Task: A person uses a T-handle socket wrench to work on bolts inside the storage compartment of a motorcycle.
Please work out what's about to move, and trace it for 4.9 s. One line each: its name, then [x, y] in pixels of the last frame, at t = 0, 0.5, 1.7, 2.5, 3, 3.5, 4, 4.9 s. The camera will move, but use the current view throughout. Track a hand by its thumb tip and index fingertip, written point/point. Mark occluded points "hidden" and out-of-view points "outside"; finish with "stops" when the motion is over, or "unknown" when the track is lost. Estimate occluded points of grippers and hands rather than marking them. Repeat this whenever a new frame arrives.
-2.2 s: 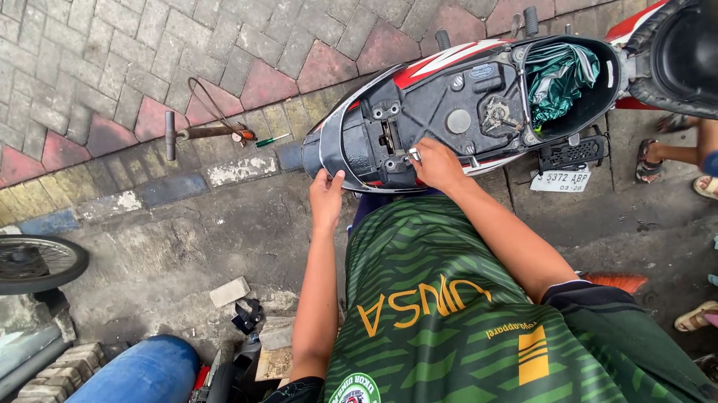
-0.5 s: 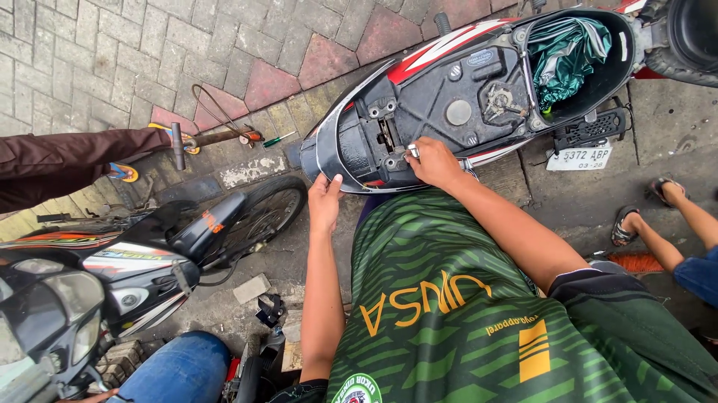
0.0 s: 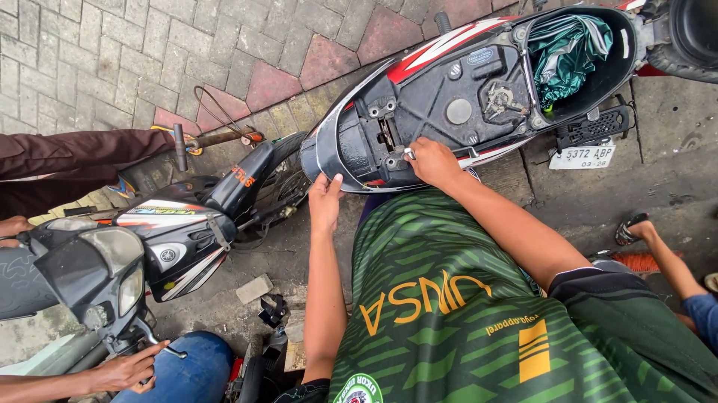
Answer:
silver offset ring wrench: [439, 165] [443, 165] [443, 150] [443, 149] [442, 152] [443, 151] [444, 151] [514, 119]
right hand: [408, 155]/[412, 153] [412, 157]/[412, 153] [413, 160]/[409, 154] [415, 163]/[413, 154] [412, 159]/[408, 155] [411, 156]/[412, 154] [415, 163]/[411, 153] [497, 112]/[503, 112]

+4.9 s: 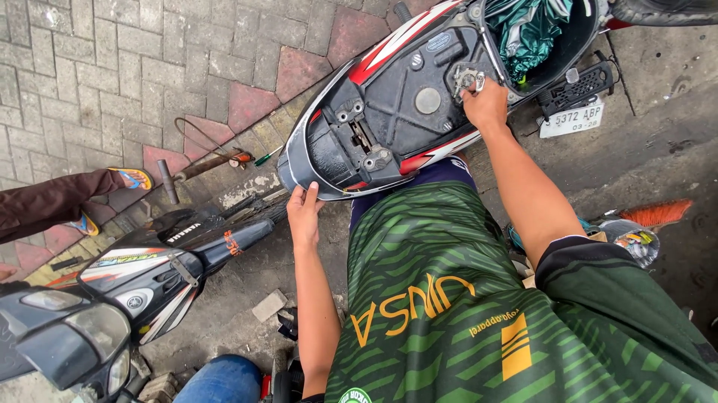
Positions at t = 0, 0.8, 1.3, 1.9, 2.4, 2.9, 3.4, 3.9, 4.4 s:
silver offset ring wrench: [485, 98] [417, 164] [404, 151] stops
right hand: [467, 94]/[473, 93] [386, 161]/[381, 157] [376, 165]/[374, 163] [372, 164]/[374, 162] [370, 170]/[371, 163] [370, 167]/[373, 164] [373, 170]/[372, 162] [371, 167]/[374, 161] [369, 165]/[374, 161]

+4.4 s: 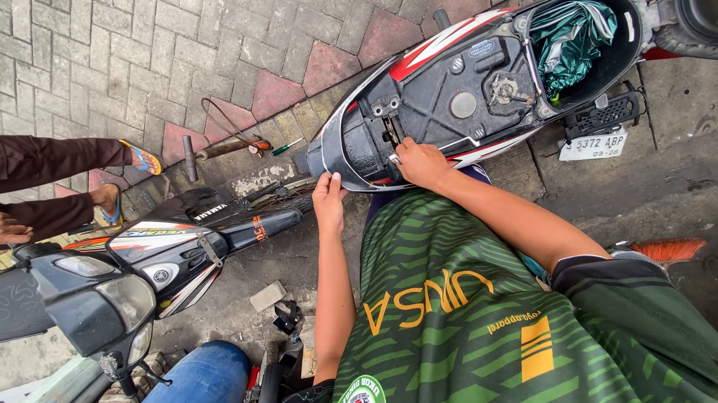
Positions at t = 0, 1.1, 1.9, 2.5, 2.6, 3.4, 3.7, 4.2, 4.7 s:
silver offset ring wrench: [433, 149] [434, 152] [487, 125] [516, 101] [514, 104] [432, 116] stops
left hand: [336, 176]/[340, 172] [336, 174]/[341, 170] [333, 173]/[337, 170] [330, 167]/[337, 160] [326, 168]/[335, 159] [330, 174]/[335, 167] [330, 176]/[335, 169] [336, 173]/[337, 164] [333, 169]/[332, 157]
right hand: [399, 160]/[404, 156] [400, 162]/[404, 157] [468, 118]/[479, 116] [499, 95]/[508, 93] [503, 96]/[506, 91] [403, 106]/[404, 101] [398, 104]/[401, 100] [396, 106]/[405, 101] [399, 113]/[402, 104]

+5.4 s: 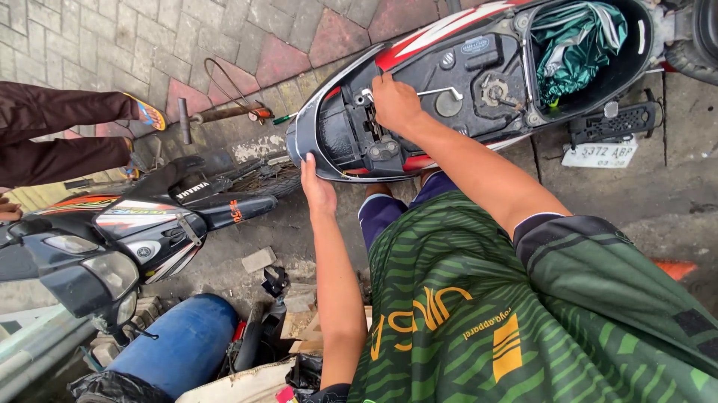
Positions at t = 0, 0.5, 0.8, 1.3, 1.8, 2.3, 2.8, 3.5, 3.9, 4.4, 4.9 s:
silver offset ring wrench: [412, 94] [412, 93] [411, 94] [413, 104] [407, 104] [411, 97] [417, 93] [411, 93] [413, 93] [495, 98] [518, 115]
right hand: [389, 106]/[382, 94] [382, 101]/[381, 92] [380, 107]/[381, 90] [380, 105]/[384, 91] [386, 107]/[380, 94] [378, 101]/[382, 80] [382, 99]/[378, 86] [380, 101]/[379, 96] [379, 105]/[381, 93] [468, 98]/[482, 86] [500, 107]/[521, 94]

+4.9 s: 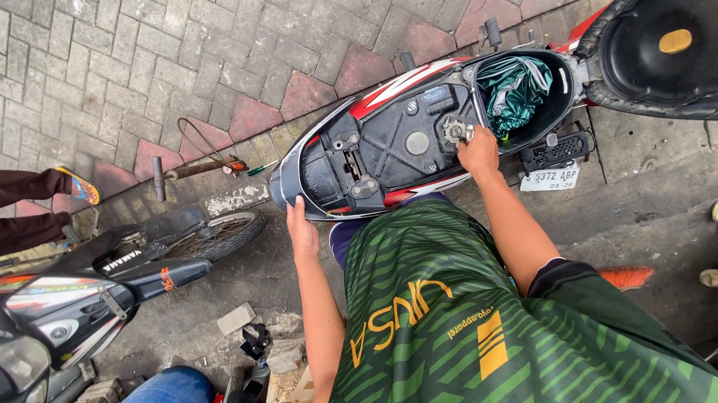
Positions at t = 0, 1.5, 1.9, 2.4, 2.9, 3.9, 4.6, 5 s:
silver offset ring wrench: [477, 148] [369, 135] [367, 138] [369, 137] [367, 137] [368, 143] [415, 176] [408, 166]
right hand: [460, 142]/[476, 130] [347, 147]/[340, 144] [346, 148]/[339, 145] [343, 150]/[344, 145] [342, 152]/[341, 143] [335, 146]/[352, 128] [403, 152]/[394, 157] [380, 181]/[387, 181]

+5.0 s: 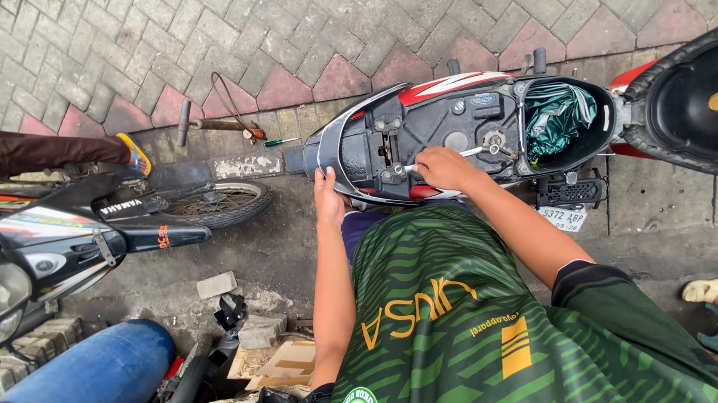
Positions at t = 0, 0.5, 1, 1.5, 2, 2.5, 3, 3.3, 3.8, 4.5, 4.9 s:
silver offset ring wrench: [447, 159] [442, 143] [442, 197] [449, 180] [457, 152] [448, 131] [409, 128] [430, 178] [436, 142] [448, 172] [450, 157]
right hand: [416, 168]/[422, 170] [415, 168]/[421, 164] [415, 180]/[416, 189] [420, 165]/[427, 173] [416, 159]/[425, 164] [415, 167]/[421, 164] [398, 172]/[404, 169] [401, 177]/[413, 179] [406, 170]/[413, 167] [401, 180]/[412, 178] [409, 172]/[416, 172]

